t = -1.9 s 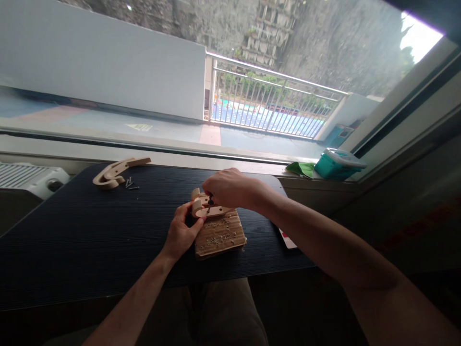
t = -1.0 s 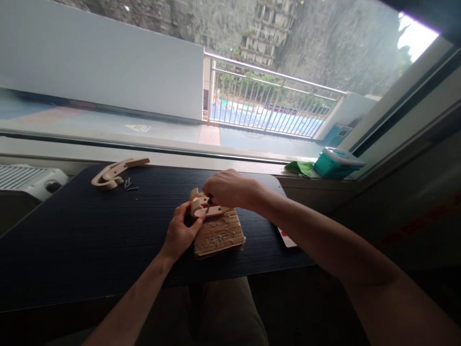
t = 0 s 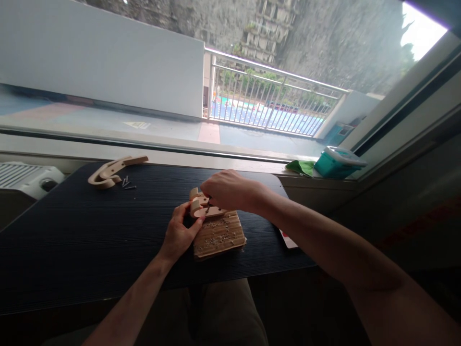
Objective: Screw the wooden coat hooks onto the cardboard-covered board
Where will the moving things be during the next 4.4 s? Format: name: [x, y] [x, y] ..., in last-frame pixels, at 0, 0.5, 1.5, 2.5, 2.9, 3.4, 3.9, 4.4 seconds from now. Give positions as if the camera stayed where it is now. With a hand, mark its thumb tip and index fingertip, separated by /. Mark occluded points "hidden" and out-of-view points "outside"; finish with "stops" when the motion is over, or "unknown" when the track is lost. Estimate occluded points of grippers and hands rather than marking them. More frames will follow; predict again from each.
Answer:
cardboard-covered board with two wooden hooks: [217, 227] [217, 225] [216, 225] [190, 243] [192, 258] [193, 256] [189, 262] [192, 263]
black-handled screwdriver: [209, 204] [209, 204] [219, 194] [223, 255] [214, 280] [180, 266] [181, 263] [171, 276]
left hand: [203, 216]/[195, 203] [203, 216]/[196, 202] [196, 218]/[182, 202] [180, 251]/[171, 233] [183, 267]/[178, 244] [181, 264]/[177, 239] [180, 268]/[178, 244] [183, 268]/[182, 243]
right hand: [213, 198]/[212, 200] [212, 198]/[215, 198] [222, 196]/[226, 196] [223, 262]/[216, 249] [210, 288]/[203, 273] [195, 278]/[192, 271] [186, 279]/[183, 257] [179, 274]/[179, 264]

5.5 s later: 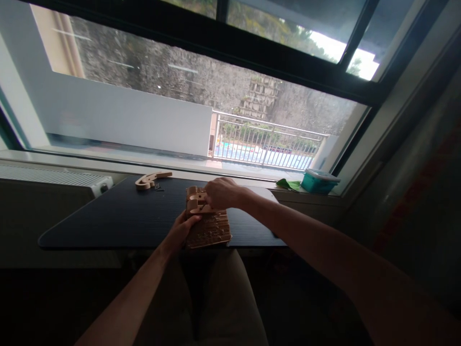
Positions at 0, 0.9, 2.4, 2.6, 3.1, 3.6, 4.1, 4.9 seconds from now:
cardboard-covered board with two wooden hooks: [207, 218] [209, 218] [207, 223] [206, 221] [207, 215] [201, 214] [200, 199] [206, 203]
black-handled screwdriver: [205, 205] [205, 206] hidden hidden [205, 197] [209, 204] [212, 209] [218, 220]
left hand: [203, 217]/[202, 211] [204, 217]/[203, 211] [202, 219]/[199, 212] [201, 218]/[198, 212] [189, 208]/[197, 210] [187, 181]/[188, 185] [187, 205]/[187, 195] [192, 213]/[194, 207]
right hand: [204, 200]/[209, 201] [206, 204]/[207, 202] [203, 210]/[199, 213] [201, 213]/[199, 216] [211, 199]/[210, 199] [200, 195]/[194, 194] [218, 212]/[214, 214] [218, 224]/[214, 217]

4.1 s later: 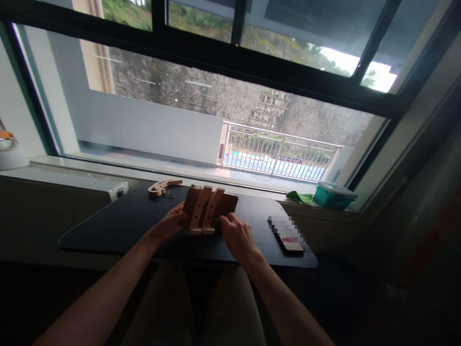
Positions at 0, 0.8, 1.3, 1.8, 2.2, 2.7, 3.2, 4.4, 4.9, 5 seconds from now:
black-handled screwdriver: [220, 220] [225, 232] [226, 234] [230, 231] [230, 234] [227, 232] [227, 230] [226, 229] [223, 225] [223, 226]
left hand: [195, 215]/[196, 204] [200, 222]/[202, 216] [201, 220]/[199, 218] [198, 219]/[197, 218] [199, 220]/[198, 218] [201, 222]/[201, 216] [201, 223]/[201, 219] stops
right hand: [226, 224]/[222, 225] [226, 235]/[222, 228] [226, 238]/[224, 225] [231, 234]/[230, 226] [230, 235]/[227, 229] [227, 235]/[225, 228] [227, 233]/[226, 227] [226, 229]/[224, 228] stops

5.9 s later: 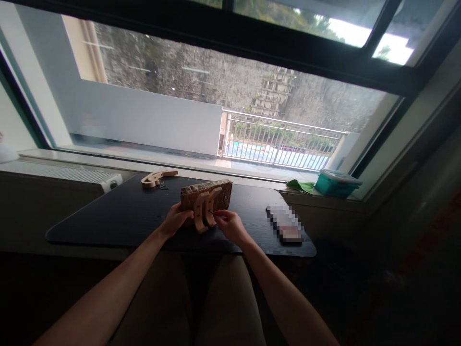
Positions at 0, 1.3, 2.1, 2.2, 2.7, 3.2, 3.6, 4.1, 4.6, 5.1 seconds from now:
black-handled screwdriver: [219, 216] [218, 227] [217, 224] [215, 224] [217, 222] [217, 224] [215, 221] stops
right hand: [216, 216]/[212, 215] [221, 234]/[216, 224] [220, 229]/[218, 221] [219, 230]/[217, 223] [220, 223]/[217, 229] stops

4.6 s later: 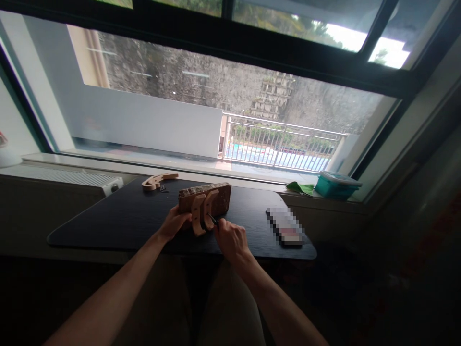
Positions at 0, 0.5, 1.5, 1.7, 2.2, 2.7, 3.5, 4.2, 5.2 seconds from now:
right hand: [217, 227]/[219, 231] [217, 225]/[218, 233] [218, 224]/[221, 219] [220, 221]/[218, 217] [219, 225]/[220, 228] [223, 220]/[222, 224] [220, 219]/[220, 224] [217, 222]/[216, 233] [216, 222]/[216, 228]

